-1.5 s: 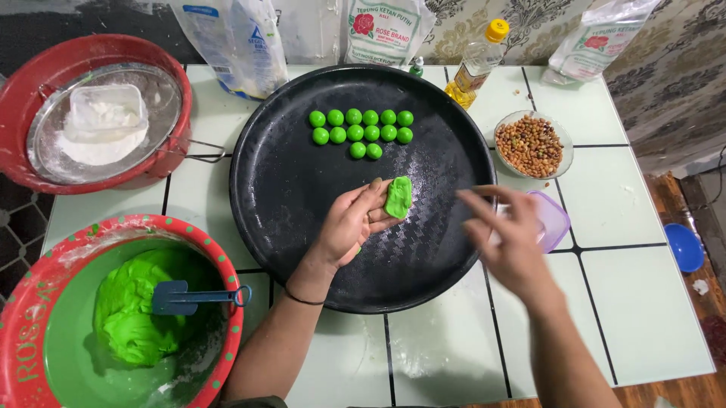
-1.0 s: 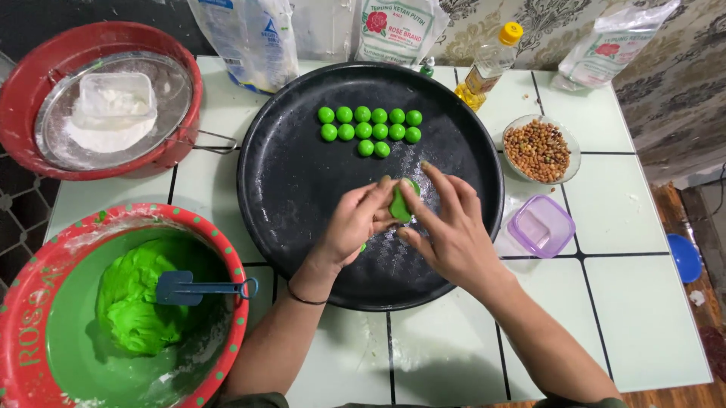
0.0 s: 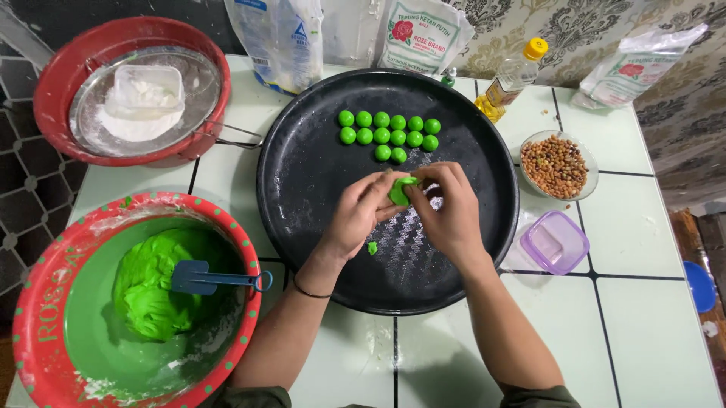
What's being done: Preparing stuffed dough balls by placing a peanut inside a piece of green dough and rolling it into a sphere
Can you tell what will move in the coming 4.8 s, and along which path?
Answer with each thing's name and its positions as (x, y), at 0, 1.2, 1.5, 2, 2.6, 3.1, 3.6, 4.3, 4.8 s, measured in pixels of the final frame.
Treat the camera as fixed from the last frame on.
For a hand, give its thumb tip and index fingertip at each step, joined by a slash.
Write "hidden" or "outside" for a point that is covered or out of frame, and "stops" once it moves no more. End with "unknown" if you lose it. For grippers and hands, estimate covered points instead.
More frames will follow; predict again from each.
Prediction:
piece of green dough: (402, 190) (401, 185) (392, 178) (399, 185) (400, 184) (400, 181) (387, 181) (389, 180) (395, 178)
left hand: (388, 174)/(406, 170) (395, 193)/(392, 159) (388, 189)/(388, 155) (394, 187)/(392, 179) (402, 192)/(396, 180) (398, 191)/(393, 183) (389, 181)/(386, 181) (393, 191)/(383, 164) (398, 186)/(394, 177)
right hand: (411, 186)/(417, 172) (423, 169)/(412, 171) (401, 185)/(400, 159) (412, 183)/(411, 169) (424, 174)/(409, 170) (408, 182)/(406, 169) (398, 193)/(395, 177) (402, 178)/(394, 169) (401, 181)/(400, 168)

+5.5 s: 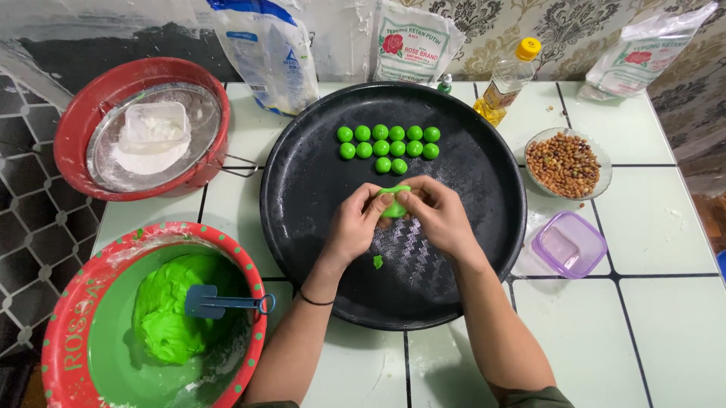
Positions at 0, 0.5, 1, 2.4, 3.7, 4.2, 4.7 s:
left hand: (389, 194)/(391, 198) (375, 188)/(386, 197) (390, 198)/(388, 200) (396, 205)/(391, 176) (389, 195)/(388, 197) (395, 205)/(394, 201) (396, 205)/(392, 191)
right hand: (398, 194)/(394, 187) (392, 199)/(391, 191) (391, 199)/(387, 186) (408, 185)/(404, 183) (394, 205)/(393, 188) (420, 182)/(413, 180) (408, 190)/(396, 190)

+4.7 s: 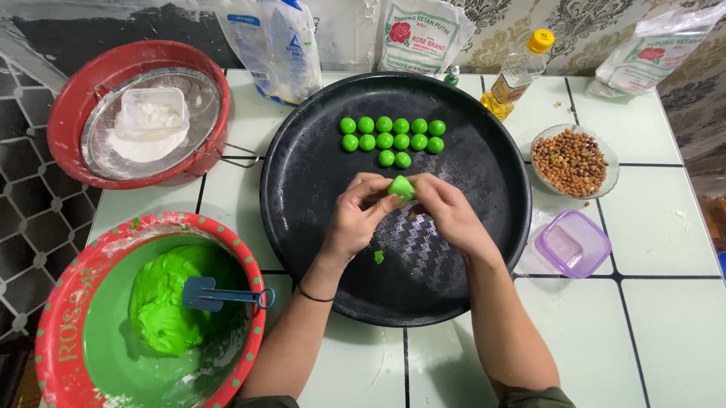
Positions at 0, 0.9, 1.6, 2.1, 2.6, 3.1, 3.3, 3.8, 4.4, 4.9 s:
piece of green dough: (400, 189) (391, 196) (401, 194) (402, 192) (401, 192) (408, 202) (412, 199) (411, 198) (412, 196) (406, 198)
left hand: (400, 200)/(396, 186) (393, 191)/(385, 197) (408, 203)/(403, 191) (400, 196)/(400, 184) (398, 196)/(400, 184) (402, 199)/(404, 198) (405, 199)/(407, 192) (409, 208)/(402, 189) (409, 203)/(403, 191) (404, 196)/(403, 198)
right hand: (413, 185)/(401, 185) (396, 205)/(392, 189) (418, 180)/(407, 177) (408, 195)/(405, 179) (407, 197)/(406, 190) (417, 195)/(413, 200) (427, 189)/(422, 198) (425, 180)/(417, 182) (408, 203)/(410, 181) (411, 197)/(408, 189)

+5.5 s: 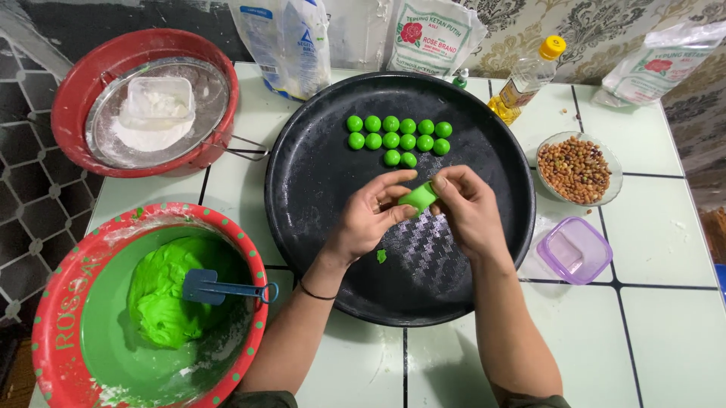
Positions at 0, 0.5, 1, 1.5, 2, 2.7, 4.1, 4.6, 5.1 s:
piece of green dough: (419, 197) (408, 193) (407, 195) (420, 197) (412, 196) (412, 191) (388, 203) hidden hidden
left hand: (415, 208)/(411, 173) (414, 202)/(406, 185) (406, 190)/(405, 188) (410, 199)/(413, 190) (416, 204)/(410, 169) (412, 194)/(408, 176) (383, 176)/(407, 159) (366, 211)/(408, 171) (358, 207)/(398, 170)
right hand: (438, 178)/(433, 180) (415, 197)/(411, 179) (404, 208)/(406, 179) (435, 186)/(441, 171) (422, 192)/(412, 183) (423, 196)/(412, 181) (402, 216)/(406, 180) (349, 272)/(361, 185) (374, 252)/(372, 185)

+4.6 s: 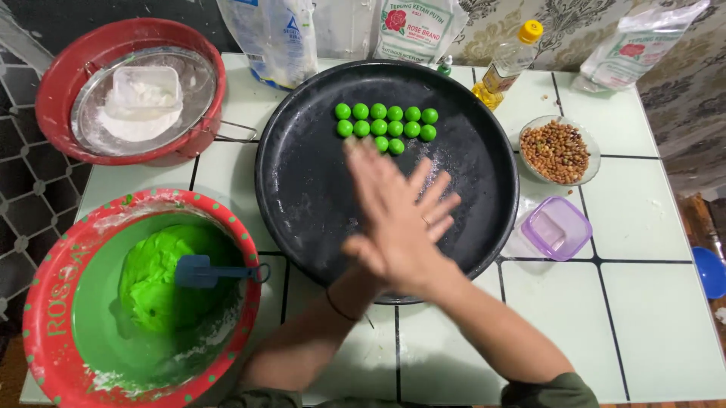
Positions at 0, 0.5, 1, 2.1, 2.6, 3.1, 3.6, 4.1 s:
left hand: (357, 190)/(397, 153) (350, 187)/(388, 151) (364, 162)/(410, 141) (381, 194)/(413, 163) (388, 173)/(420, 152) (366, 156)/(407, 133) (365, 180)/(399, 148) (375, 180)/(407, 157)
right hand: (342, 244)/(351, 161) (365, 226)/(362, 162) (370, 239)/(361, 175) (378, 222)/(382, 147) (389, 194)/(397, 134) (374, 238)/(378, 168) (385, 214)/(393, 144) (379, 213)/(383, 152)

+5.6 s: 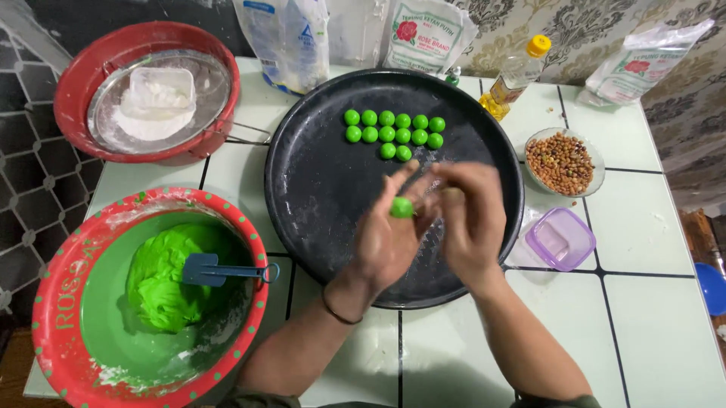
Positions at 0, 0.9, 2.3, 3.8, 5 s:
piece of green dough: (400, 207) (426, 206) (414, 215) (381, 213) (385, 221)
left hand: (390, 180)/(419, 164) (415, 208)/(419, 188) (411, 208)/(412, 201) (366, 181)/(396, 184) (391, 201)/(407, 182)
right hand: (446, 198)/(441, 167) (432, 211)/(434, 186) (426, 212)/(420, 198) (384, 255)/(380, 220) (559, 166)/(556, 161)

